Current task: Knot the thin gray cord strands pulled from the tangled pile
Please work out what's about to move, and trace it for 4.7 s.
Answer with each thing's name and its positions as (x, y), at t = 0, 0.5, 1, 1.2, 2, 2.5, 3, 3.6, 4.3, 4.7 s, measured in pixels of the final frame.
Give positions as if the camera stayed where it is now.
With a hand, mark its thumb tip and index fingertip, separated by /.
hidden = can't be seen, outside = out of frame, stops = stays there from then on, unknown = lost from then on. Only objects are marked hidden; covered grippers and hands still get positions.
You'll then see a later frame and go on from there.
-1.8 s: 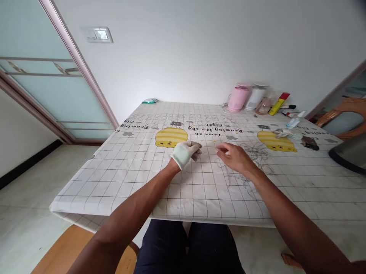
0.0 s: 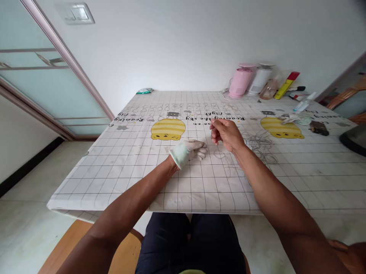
thin gray cord strand: (209, 135) (198, 136) (200, 139) (197, 137) (197, 136) (200, 137) (198, 142) (203, 143) (216, 136) (207, 137)
left hand: (207, 143)/(206, 147) (196, 134)/(198, 135) (198, 139)/(202, 142) (195, 137)/(200, 141) (195, 136)/(198, 139) (197, 135)/(197, 142) (205, 149)/(204, 155) (208, 155)/(204, 160) (199, 133)/(211, 143) (208, 144)/(209, 135)
right hand: (211, 118)/(212, 129) (199, 133)/(200, 141) (199, 138)/(203, 145) (198, 138)/(199, 142) (197, 137)/(197, 140) (203, 133)/(202, 140) (202, 138)/(200, 136) (205, 135)/(207, 134) (218, 122)/(221, 125) (205, 136)/(209, 136)

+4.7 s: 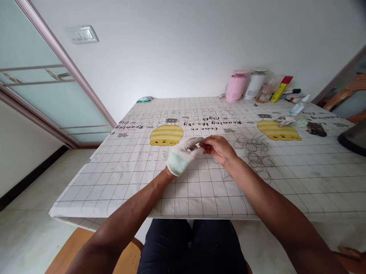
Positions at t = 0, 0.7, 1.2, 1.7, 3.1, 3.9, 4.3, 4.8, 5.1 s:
thin gray cord strand: (201, 142) (196, 140) (194, 139) (194, 141) (191, 145) (193, 147) (193, 146) (196, 143) (196, 142)
left hand: (203, 149)/(203, 140) (192, 138)/(195, 140) (191, 137)/(192, 137) (189, 141)/(194, 140) (186, 145)/(191, 150) (188, 145)/(193, 150) (191, 146)/(194, 152) (190, 143)/(196, 146) (187, 144)/(192, 145)
right hand: (200, 141)/(204, 141) (195, 140)/(194, 136) (197, 141)/(194, 137) (196, 140)/(192, 136) (191, 142)/(192, 149) (195, 143)/(197, 152) (194, 143)/(201, 152) (197, 138)/(199, 147) (202, 137)/(204, 144)

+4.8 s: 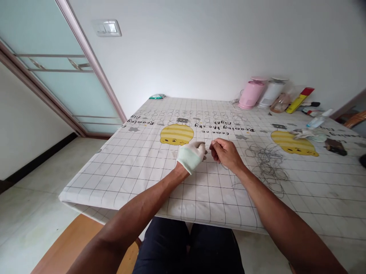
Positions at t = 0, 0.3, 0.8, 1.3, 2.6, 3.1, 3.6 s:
thin gray cord strand: (208, 145) (208, 144) (228, 141) (221, 143) (165, 143) (162, 145) (175, 136)
left hand: (202, 145)/(207, 149) (198, 146)/(203, 147) (198, 148)/(202, 153) (201, 151)/(202, 158) (127, 137)/(125, 139) (123, 134)/(119, 135) (148, 128)/(152, 133)
right hand: (210, 141)/(211, 150) (216, 140)/(216, 147) (258, 130)/(260, 133) (238, 134)/(238, 137) (197, 147)/(199, 155) (192, 153)/(196, 161) (203, 141)/(204, 148)

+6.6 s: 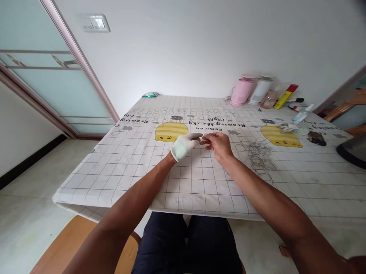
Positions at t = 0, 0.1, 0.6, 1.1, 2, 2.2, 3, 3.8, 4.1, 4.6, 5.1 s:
thin gray cord strand: (202, 138) (204, 139) (201, 138) (202, 143) (203, 150) (204, 145) (203, 137) (203, 141) (203, 141) (203, 142) (204, 136)
left hand: (199, 142)/(204, 137) (202, 145)/(207, 138) (196, 136)/(200, 138) (203, 147)/(199, 152) (205, 155)/(201, 157) (207, 148)/(203, 150) (199, 138)/(201, 140) (198, 142)/(197, 145) (197, 142)/(196, 145) (196, 142)/(195, 146) (191, 127)/(195, 136)
right hand: (204, 135)/(207, 137) (205, 135)/(208, 137) (201, 139)/(202, 140) (204, 136)/(202, 144) (211, 135)/(209, 143) (214, 131)/(208, 139) (218, 126)/(213, 132) (214, 134)/(209, 137) (211, 137)/(208, 138) (214, 140)/(209, 141) (219, 131)/(214, 131)

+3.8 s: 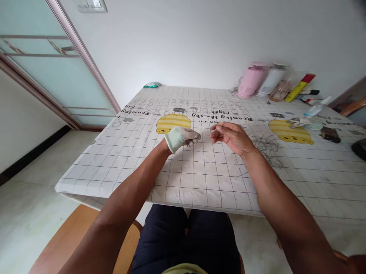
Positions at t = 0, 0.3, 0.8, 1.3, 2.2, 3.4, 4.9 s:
left hand: (201, 136)/(200, 139) (199, 136)/(199, 139) (198, 136)/(197, 140) (194, 119)/(197, 130) (200, 125)/(200, 128) (204, 139)/(206, 143) (204, 138)/(205, 140)
right hand: (218, 127)/(213, 130) (215, 130)/(211, 131) (218, 133)/(213, 135) (224, 124)/(219, 124) (219, 122)/(211, 127) (210, 138)/(208, 133) (210, 131)/(207, 130)

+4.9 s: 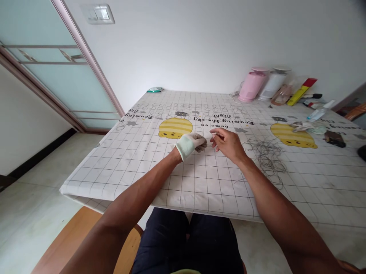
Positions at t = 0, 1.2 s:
left hand: (206, 141)/(206, 144) (200, 134)/(202, 137)

